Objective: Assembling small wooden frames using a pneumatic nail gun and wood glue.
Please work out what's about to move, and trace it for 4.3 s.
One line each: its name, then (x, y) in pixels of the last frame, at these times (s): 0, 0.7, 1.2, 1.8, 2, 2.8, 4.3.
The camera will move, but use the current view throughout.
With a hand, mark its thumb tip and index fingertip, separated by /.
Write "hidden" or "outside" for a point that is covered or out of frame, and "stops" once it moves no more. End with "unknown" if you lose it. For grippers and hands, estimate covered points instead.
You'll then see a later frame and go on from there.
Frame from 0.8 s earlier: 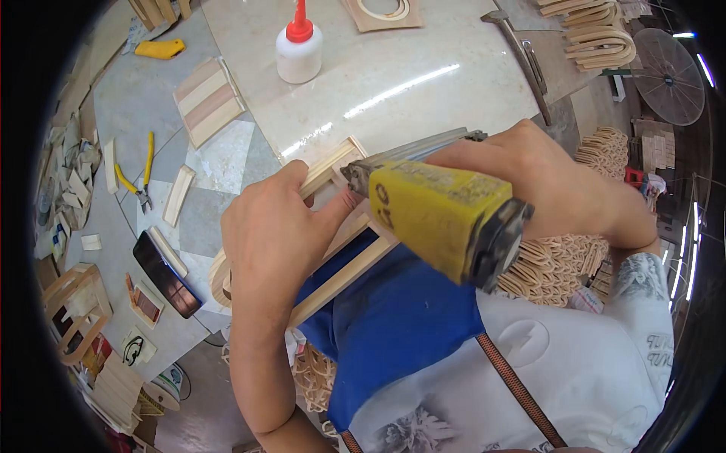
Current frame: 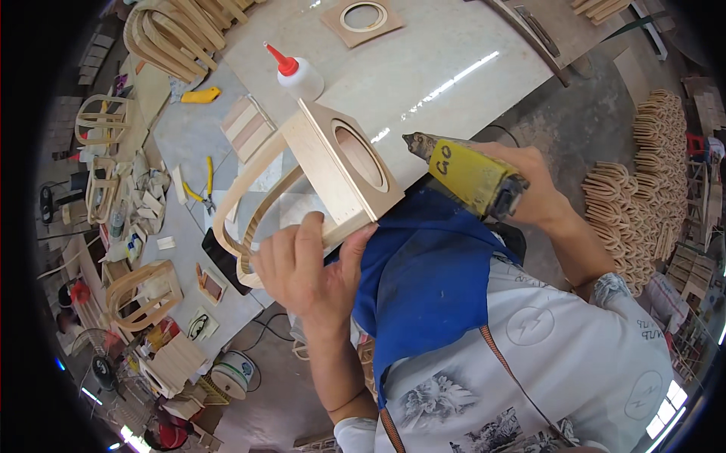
arched wooden frame: (306, 187) (343, 234) (343, 237) (344, 222) stops
yellow pneumatic nail gun: (471, 176) (449, 142) (445, 138) (461, 147) (453, 207) (457, 215) (442, 227)
left hand: (373, 220)/(321, 220) (398, 255)/(378, 254) (401, 257)/(381, 254) (404, 248)/(385, 210) stops
right hand: (476, 195)/(465, 156) (472, 163)/(461, 139) (467, 159)/(460, 140) (467, 174)/(459, 145) (472, 215)/(445, 173) (478, 227)/(445, 181) (482, 185)/(457, 168)

